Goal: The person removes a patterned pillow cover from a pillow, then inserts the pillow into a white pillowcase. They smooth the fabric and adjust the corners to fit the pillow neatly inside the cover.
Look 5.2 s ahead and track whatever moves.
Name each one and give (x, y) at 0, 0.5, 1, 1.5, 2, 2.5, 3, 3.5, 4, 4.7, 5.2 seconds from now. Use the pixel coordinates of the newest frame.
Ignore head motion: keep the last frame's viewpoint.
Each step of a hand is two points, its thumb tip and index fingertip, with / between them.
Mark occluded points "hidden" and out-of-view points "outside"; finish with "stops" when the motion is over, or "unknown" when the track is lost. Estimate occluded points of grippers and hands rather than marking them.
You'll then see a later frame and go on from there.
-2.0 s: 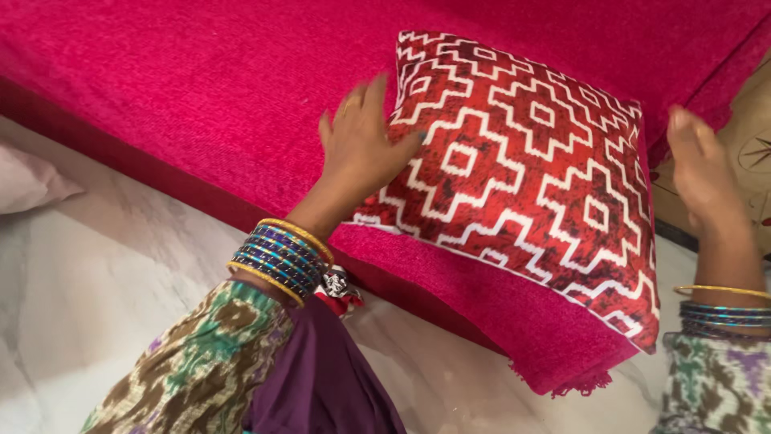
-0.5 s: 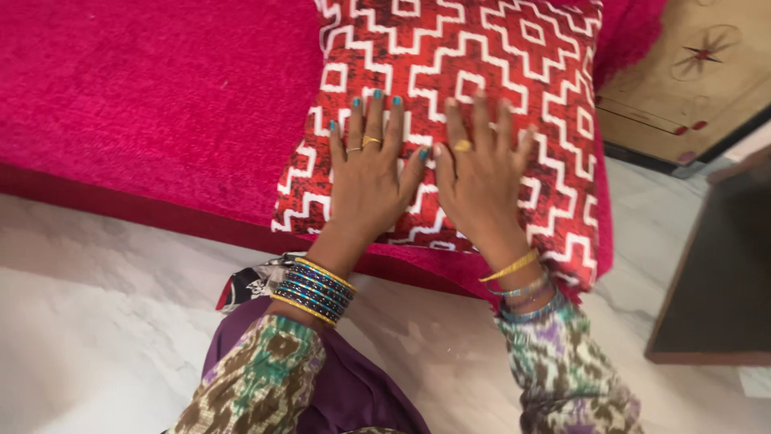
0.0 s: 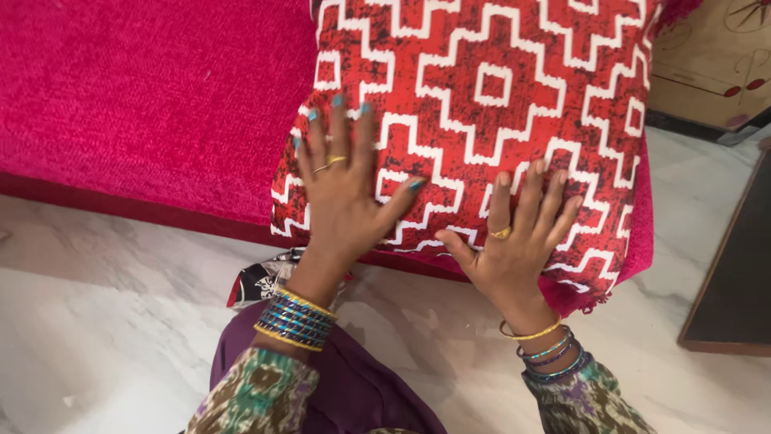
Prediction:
red and white patterned cushion: (476, 115) (507, 90) (486, 70) (467, 92) (468, 75) (469, 59) (486, 14) (477, 73) (500, 90) (473, 97) (453, 74)
left hand: (420, 179)/(361, 105) (387, 152)/(344, 81) (536, 145)/(509, 63) (529, 147)/(497, 55) outside outside (540, 43)/outside (433, 136)/(384, 62) (324, 135)/(282, 85) (486, 228)/(461, 138) (311, 224)/(273, 151)
right hand: (439, 229)/(507, 175) (487, 276)/(538, 231) outside outside outside outside (544, 71)/outside (565, 183)/(619, 130) (638, 219)/(691, 178) (465, 230)/(535, 189) (503, 251)/(591, 217)

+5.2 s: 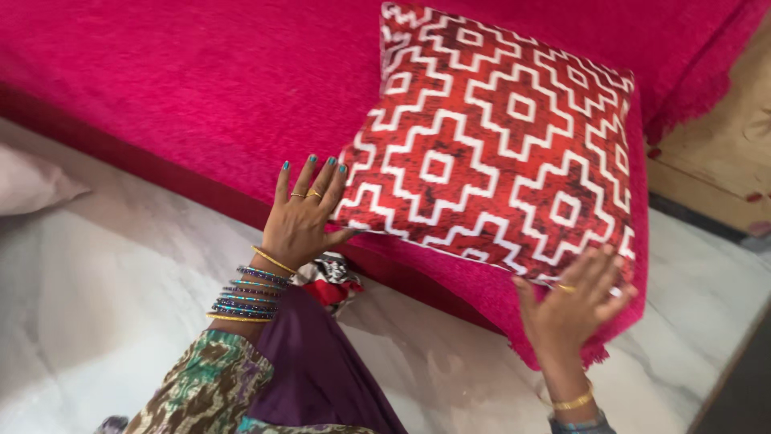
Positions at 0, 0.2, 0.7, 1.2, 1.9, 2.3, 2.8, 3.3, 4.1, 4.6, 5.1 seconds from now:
left hand: (357, 231)/(339, 166) (311, 241)/(273, 177) (159, 300)/(106, 257) outside outside outside outside outside outside outside (51, 404)/(81, 375)
right hand: (518, 277)/(597, 253) (513, 273)/(586, 234) (207, 309)/(196, 262) (25, 383)/(2, 351) outside outside outside outside outside (133, 375)/(114, 372) (216, 327)/(201, 313)

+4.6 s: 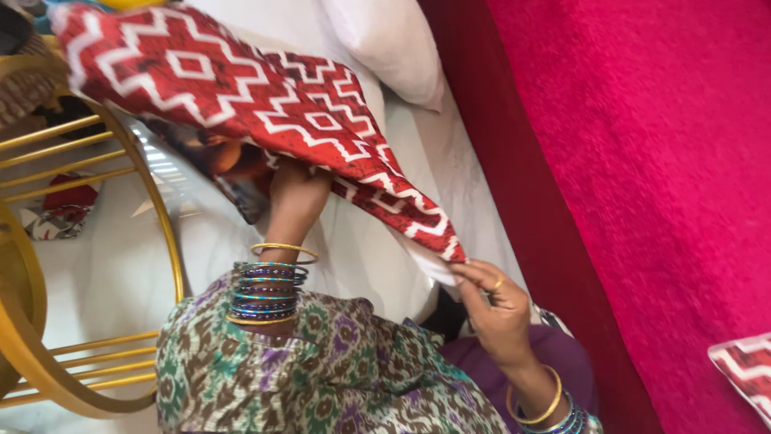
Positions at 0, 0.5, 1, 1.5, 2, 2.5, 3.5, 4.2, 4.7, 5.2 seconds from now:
red patterned cushion cover with white back: (265, 115) (403, 247) (547, 352) (679, 428) (503, 266) (431, 228) (431, 201) (427, 178) stops
large white pillow insert: (283, 30) (283, 30) (283, 30) (283, 30) (283, 30) (283, 30) (283, 30) (289, 53) (284, 29) (399, 46)
left hand: (325, 162)/(316, 148) (400, 246)/(417, 244) (443, 287)/(443, 285) (517, 352)/(511, 331) (418, 144)/(420, 168) (404, 196)/(392, 186) (368, 159)/(370, 161) (269, 134)/(268, 127) (281, 103)/(268, 89) (275, 103)/(261, 89)
right hand: (460, 283)/(456, 271) (568, 325)/(586, 313) (627, 344)/(640, 342) outside (656, 175)/(653, 164) (446, 225)/(452, 198) (405, 212)/(410, 192) (306, 146)/(316, 79) (320, 95)/(325, 46) (472, 18)/outside

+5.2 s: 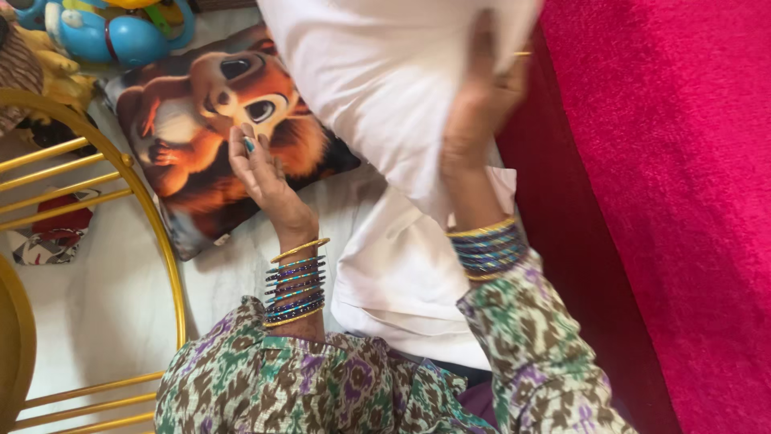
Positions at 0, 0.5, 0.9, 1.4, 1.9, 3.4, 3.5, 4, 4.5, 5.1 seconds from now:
red patterned cushion cover with white back: (410, 265) (410, 265) (410, 265) (410, 265) (410, 265) (411, 210) (410, 210) (411, 208) (415, 213) (414, 205)
large white pillow insert: (392, 78) (453, 207) outside outside outside outside outside outside outside (491, 409)
left hand: (251, 147)/(235, 127) (263, 168)/(266, 133) (464, 375)/(458, 277) outside/(468, 430) outside (409, 293)/(412, 271) (409, 292)/(410, 273) (421, 265)/(417, 261) (444, 252)/(437, 250) (443, 277)/(423, 268)
right hand: (481, 36)/(492, 8) outside outside outside/(756, 245) (594, 323)/(610, 283) (501, 319)/(524, 293) (502, 319)/(526, 291) (499, 319)/(519, 297) (458, 325)/(468, 293) (479, 262)/(483, 241)

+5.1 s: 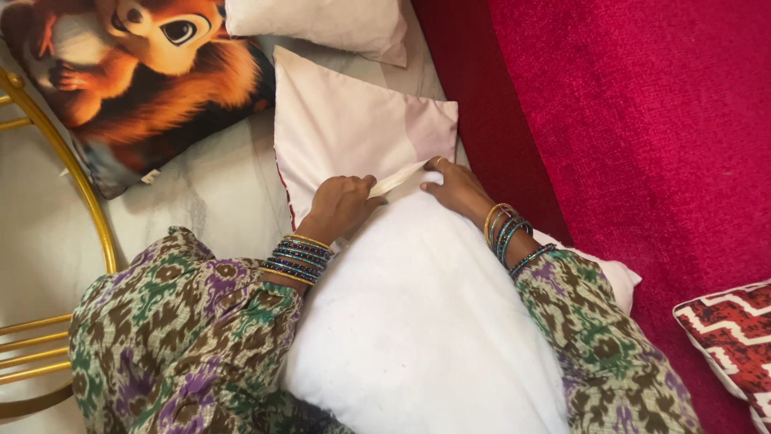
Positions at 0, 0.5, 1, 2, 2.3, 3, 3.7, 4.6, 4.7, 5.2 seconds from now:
red patterned cushion cover with white back: (361, 133) (369, 118) (368, 120) (375, 126) (373, 125) (377, 118) (380, 125) (376, 125) (374, 122) (385, 112)
large white pillow insert: (428, 319) (443, 283) (455, 293) (473, 287) (478, 294) (477, 284) (467, 294) (452, 279) (452, 279) (378, 286)
left hand: (386, 199)/(368, 192) (336, 194)/(327, 186) (332, 202)/(323, 191) (328, 181)/(309, 180) (323, 171)/(320, 173) (346, 175)/(339, 166) (354, 189)/(349, 195) (358, 212)/(329, 213) (362, 213)/(327, 212) (322, 188)/(303, 162)
right hand: (422, 185)/(427, 168) (474, 145)/(472, 139) (373, 224)/(381, 202) (383, 234)/(378, 219) (397, 222)/(397, 208) (412, 191)/(413, 159) (377, 232)/(370, 208) (535, 214)/(559, 180) (548, 238)/(574, 218) (475, 329)/(492, 286)

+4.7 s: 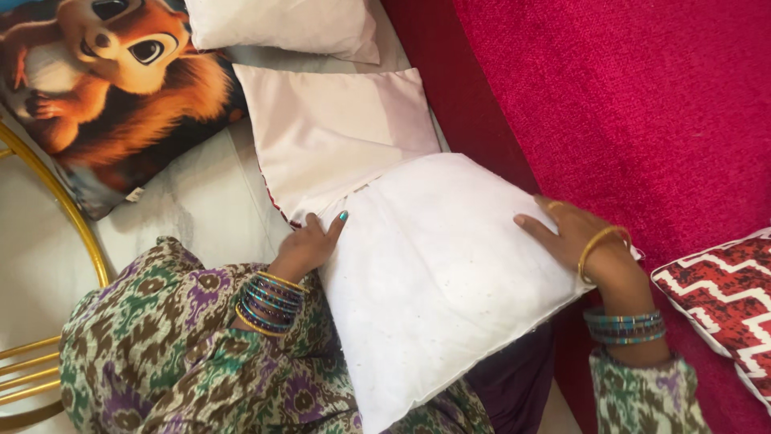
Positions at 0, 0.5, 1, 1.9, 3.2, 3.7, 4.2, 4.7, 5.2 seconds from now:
red patterned cushion cover with white back: (341, 130) (347, 118) (350, 121) (347, 116) (354, 136) (356, 130) (352, 132) (358, 125) (348, 130)
large white pillow insert: (440, 271) (368, 287) (371, 294) (383, 302) (367, 296) (357, 296) (360, 301) (359, 299) (363, 294)
left hand: (344, 218)/(311, 222) (302, 199)/(283, 177) (297, 214)/(282, 195) (407, 170)/(409, 164) (267, 195)/(268, 191) (262, 156)/(279, 169) (288, 169)/(291, 172) (296, 171)/(285, 166) (300, 179)/(295, 178)
right hand: (519, 218)/(545, 197) (454, 314)/(470, 271) (433, 176)/(455, 176) (402, 212)/(409, 178) (425, 213)/(435, 215) (278, 220)/(298, 155) (306, 216)/(306, 179) (325, 199)/(317, 174) (324, 199)/(316, 170)

